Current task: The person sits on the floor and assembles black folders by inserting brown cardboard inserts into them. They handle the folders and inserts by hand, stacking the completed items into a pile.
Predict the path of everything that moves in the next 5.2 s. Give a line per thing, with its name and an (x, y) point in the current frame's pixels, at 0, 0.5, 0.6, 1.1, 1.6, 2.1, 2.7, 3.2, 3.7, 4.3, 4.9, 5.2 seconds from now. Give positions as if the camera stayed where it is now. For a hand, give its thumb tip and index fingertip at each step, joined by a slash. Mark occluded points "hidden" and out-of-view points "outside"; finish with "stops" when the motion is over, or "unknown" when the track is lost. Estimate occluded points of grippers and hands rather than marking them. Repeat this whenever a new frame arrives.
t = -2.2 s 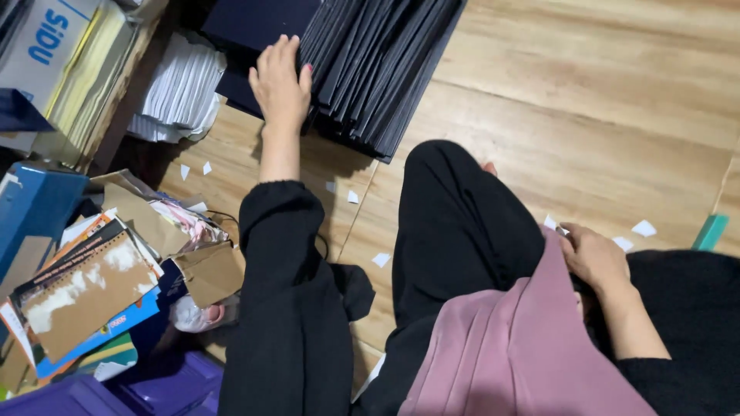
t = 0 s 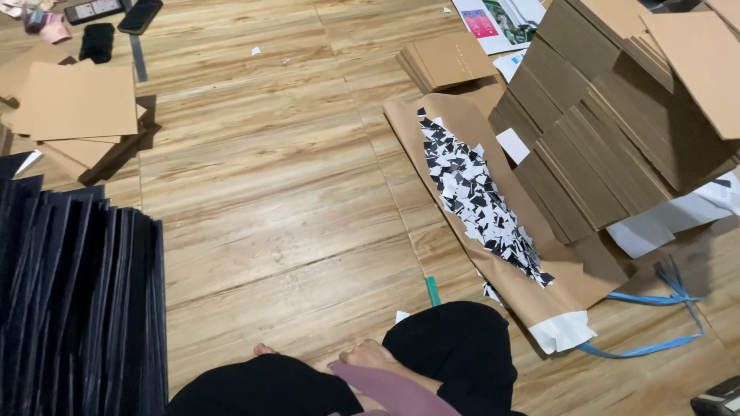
bunch of black folders with brown cardboard lining: outside outside outside outside outside outside outside outside outside (222, 369) (320, 284) (324, 278)
right hand: (349, 371)/(334, 367) (329, 367)/(348, 366) (328, 366)/(346, 369) (329, 372)/(346, 368) (317, 383)/(332, 392) (305, 371)/(321, 389) (314, 374)/(329, 382) (337, 376)/(338, 368) (190, 377)/(169, 345) (292, 350)/(278, 316) (353, 288)/(335, 266) (356, 279)/(350, 258)

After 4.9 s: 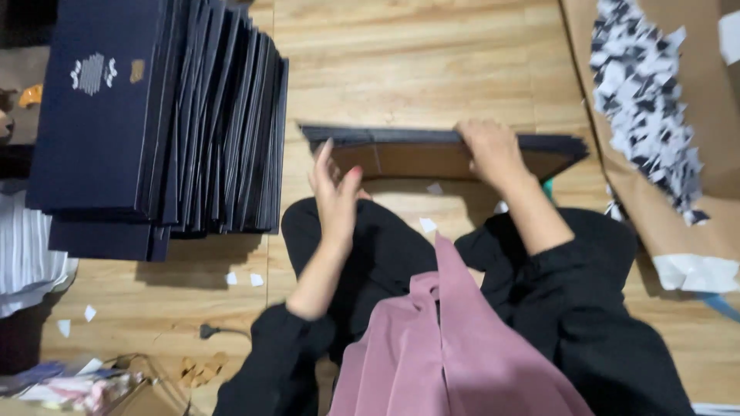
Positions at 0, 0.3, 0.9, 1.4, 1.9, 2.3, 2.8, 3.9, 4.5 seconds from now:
bunch of black folders with brown cardboard lining: (439, 150) (441, 148) (441, 130) (453, 146) (465, 160) (453, 154) (461, 151) (445, 157) (442, 161)
left hand: (351, 166)/(326, 144) (342, 152)/(333, 116) (347, 159)/(310, 133) (334, 162)/(321, 144) (361, 163)/(357, 128) (456, 153)/(451, 131) (463, 143)/(453, 133) (358, 156)/(332, 151) (358, 159)/(337, 158)
right hand: (472, 163)/(462, 133) (479, 154)/(481, 128) (534, 150)/(566, 122) (561, 166)/(585, 146) (529, 182)/(550, 163) (540, 174)/(594, 143) (532, 173)/(556, 149) (534, 176)/(551, 161) (536, 179)/(555, 171)

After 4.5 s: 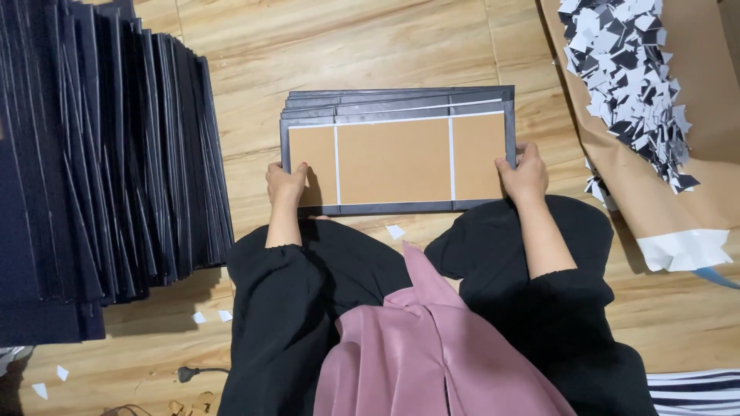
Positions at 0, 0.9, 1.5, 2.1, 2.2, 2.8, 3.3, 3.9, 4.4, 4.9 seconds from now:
bunch of black folders with brown cardboard lining: (395, 155) (394, 157) (393, 155) (389, 186) (390, 188) (390, 189) (400, 178) stops
left hand: (303, 165)/(281, 165) (298, 163)/(279, 164) (281, 171)/(278, 160) (264, 229)/(252, 221) (257, 240)/(247, 231) (335, 197)/(340, 150) (378, 134)/(380, 100) (385, 136)/(376, 106) (380, 129)/(369, 106) (371, 122)/(368, 103)
right hand: (501, 162)/(520, 149) (494, 160)/(513, 147) (495, 163)/(508, 137) (500, 220)/(503, 210) (498, 221)/(503, 210) (493, 203)/(486, 195) (488, 205)/(488, 191) (495, 203)/(488, 186) (492, 198)/(488, 180) (493, 197)/(492, 177)

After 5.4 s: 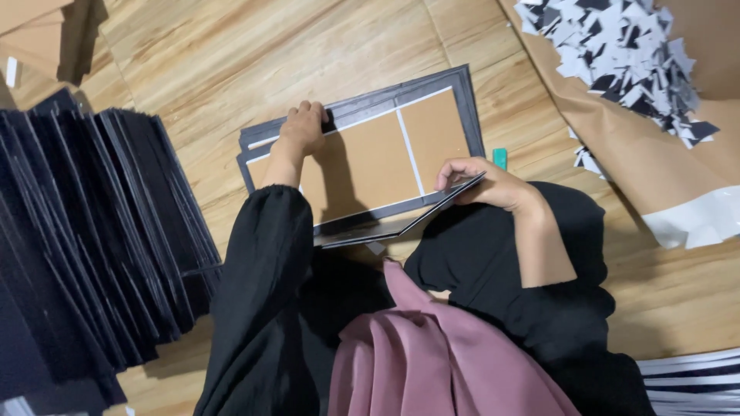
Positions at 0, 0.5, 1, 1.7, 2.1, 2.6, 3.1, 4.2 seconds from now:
bunch of black folders with brown cardboard lining: (364, 196) (365, 193) (356, 218) (357, 249) (354, 237) (380, 195) (381, 180) (374, 204)
left hand: (314, 136)/(321, 121) (324, 139)/(320, 126) (341, 256)/(337, 244) (350, 306)/(350, 291) (368, 266)/(361, 249) (373, 133)/(359, 101) (351, 134)/(347, 132) (322, 133)/(322, 117)
right hand: (447, 205)/(440, 187) (455, 207)/(446, 186) (479, 236)/(482, 216) (493, 260)/(487, 230) (478, 258)/(467, 226) (435, 229)/(418, 219) (446, 200)/(398, 167) (426, 213)/(421, 202)

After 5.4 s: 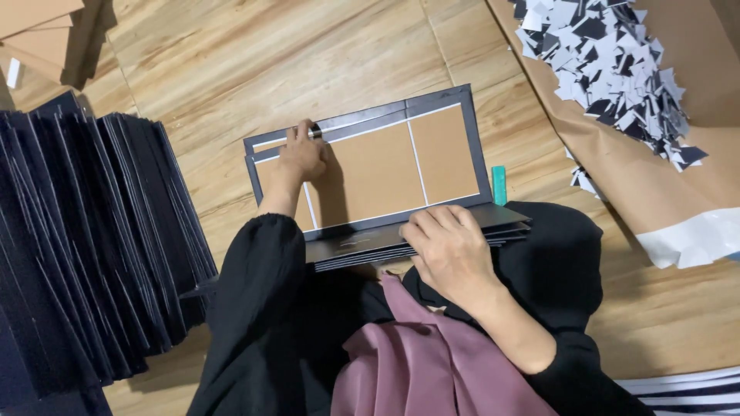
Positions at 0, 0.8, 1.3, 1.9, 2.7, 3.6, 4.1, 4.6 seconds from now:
bunch of black folders with brown cardboard lining: (364, 233) (364, 233) (352, 260) (366, 245) (346, 239) (329, 270) (340, 249) (318, 246)
left hand: (322, 155)/(321, 146) (311, 162)/(312, 163) (318, 170)/(316, 156) (319, 142)/(335, 125) (317, 216)/(317, 198) (227, 302)/(192, 266) (224, 280)/(203, 270) (201, 297)/(170, 284)
right hand: (418, 243)/(414, 237) (415, 255)/(387, 201) (410, 262)/(406, 250) (417, 250)/(406, 241) (400, 243)/(380, 191) (447, 255)/(486, 211) (459, 230)/(473, 209) (436, 216)/(452, 187)

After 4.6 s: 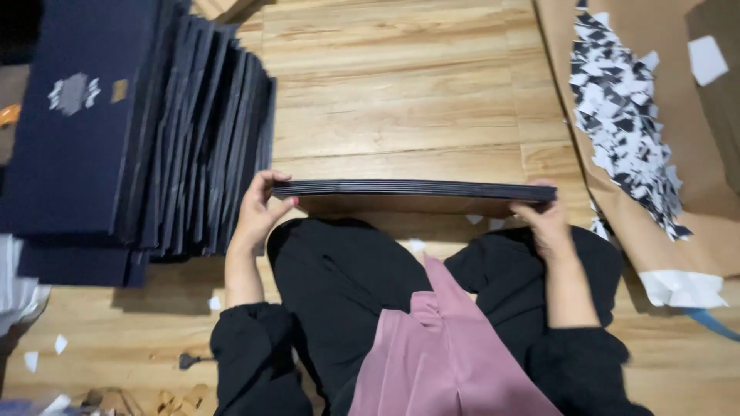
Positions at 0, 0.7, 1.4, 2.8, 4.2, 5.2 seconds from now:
bunch of black folders with brown cardboard lining: (413, 194) (405, 192) (414, 188) (432, 148) (412, 162) (415, 149)
left hand: (298, 200)/(280, 178) (301, 199)/(282, 175) (397, 200)/(390, 170) (409, 183)/(405, 178) (397, 168)/(401, 143) (401, 151)/(397, 128)
right hand: (509, 206)/(528, 187) (493, 215)/(505, 196) (501, 213)/(526, 188) (532, 103)/(479, 93) (506, 192)/(508, 190) (490, 219)/(483, 216)

